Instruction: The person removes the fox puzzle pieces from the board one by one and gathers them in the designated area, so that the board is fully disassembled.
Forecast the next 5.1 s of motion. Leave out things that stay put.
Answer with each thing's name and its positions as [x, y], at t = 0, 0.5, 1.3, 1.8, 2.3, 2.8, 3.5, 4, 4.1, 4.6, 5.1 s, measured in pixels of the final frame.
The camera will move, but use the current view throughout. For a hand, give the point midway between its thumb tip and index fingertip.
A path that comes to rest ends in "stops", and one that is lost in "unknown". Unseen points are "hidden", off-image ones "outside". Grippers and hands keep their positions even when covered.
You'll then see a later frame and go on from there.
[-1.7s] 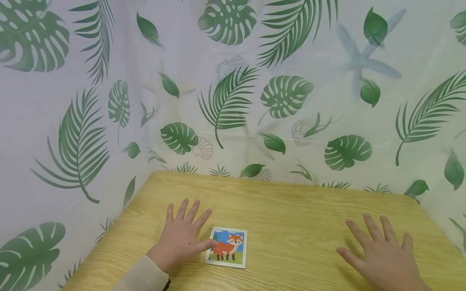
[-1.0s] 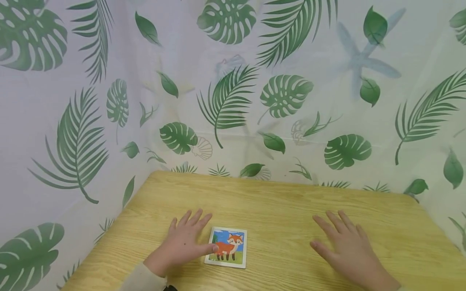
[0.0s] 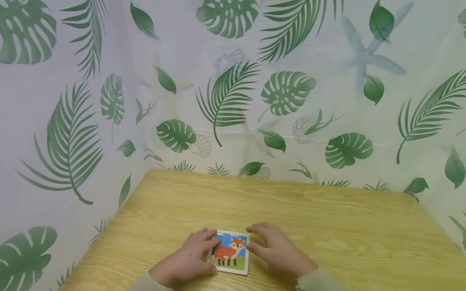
fox face puzzle piece: [241, 242] [241, 242] [240, 240] [242, 240] [241, 240] [243, 238] [275, 237] [304, 242] [309, 242] [324, 248] [323, 250]
right hand: [253, 228] [247, 236] [247, 235] [247, 233] [245, 233] [251, 227] [280, 226] [305, 229] [310, 230] [322, 235] [320, 235]

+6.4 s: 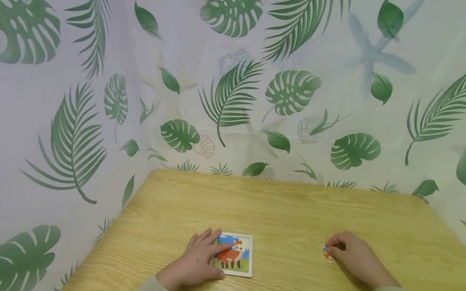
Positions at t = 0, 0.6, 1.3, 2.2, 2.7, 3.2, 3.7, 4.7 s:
right hand: [325, 239] [324, 238] [323, 237] [316, 234] [311, 232] [299, 230] [290, 229] [266, 228]

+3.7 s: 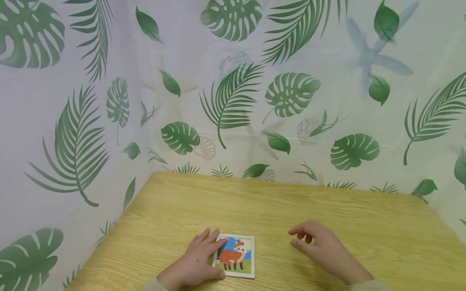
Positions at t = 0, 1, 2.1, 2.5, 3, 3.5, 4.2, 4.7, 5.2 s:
right hand: [292, 230] [268, 228] [246, 234] [245, 236] [245, 237] [245, 235] stops

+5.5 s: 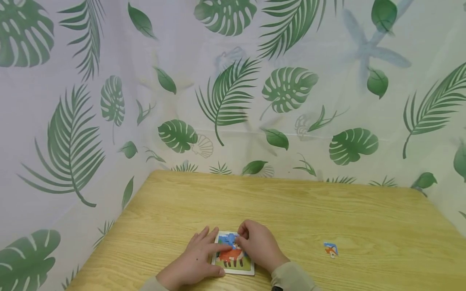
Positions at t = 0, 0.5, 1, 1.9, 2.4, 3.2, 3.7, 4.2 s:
blue sky and fox ear puzzle piece: [234, 238] [235, 234] [237, 235] [266, 236] [287, 238] [303, 239] stops
right hand: [244, 230] [246, 225] [247, 224] [274, 226] [293, 228] [307, 228] [308, 230] [309, 231]

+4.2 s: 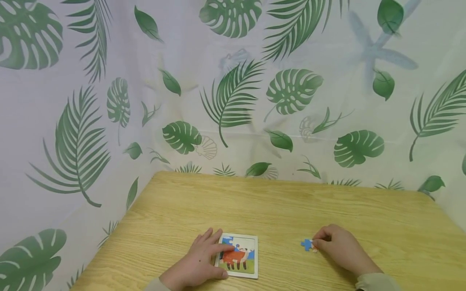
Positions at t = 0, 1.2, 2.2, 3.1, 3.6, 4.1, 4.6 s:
right hand: [313, 234] [312, 231] [301, 228] [268, 230] [251, 228] [245, 229] [241, 233]

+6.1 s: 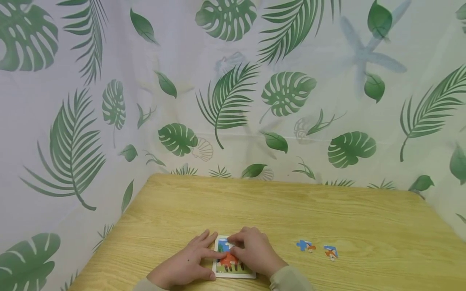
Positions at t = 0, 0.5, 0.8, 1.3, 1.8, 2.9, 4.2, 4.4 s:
right hand: [236, 237] [234, 237] [234, 237] [234, 237] [233, 237] [233, 235] [239, 230] [241, 228]

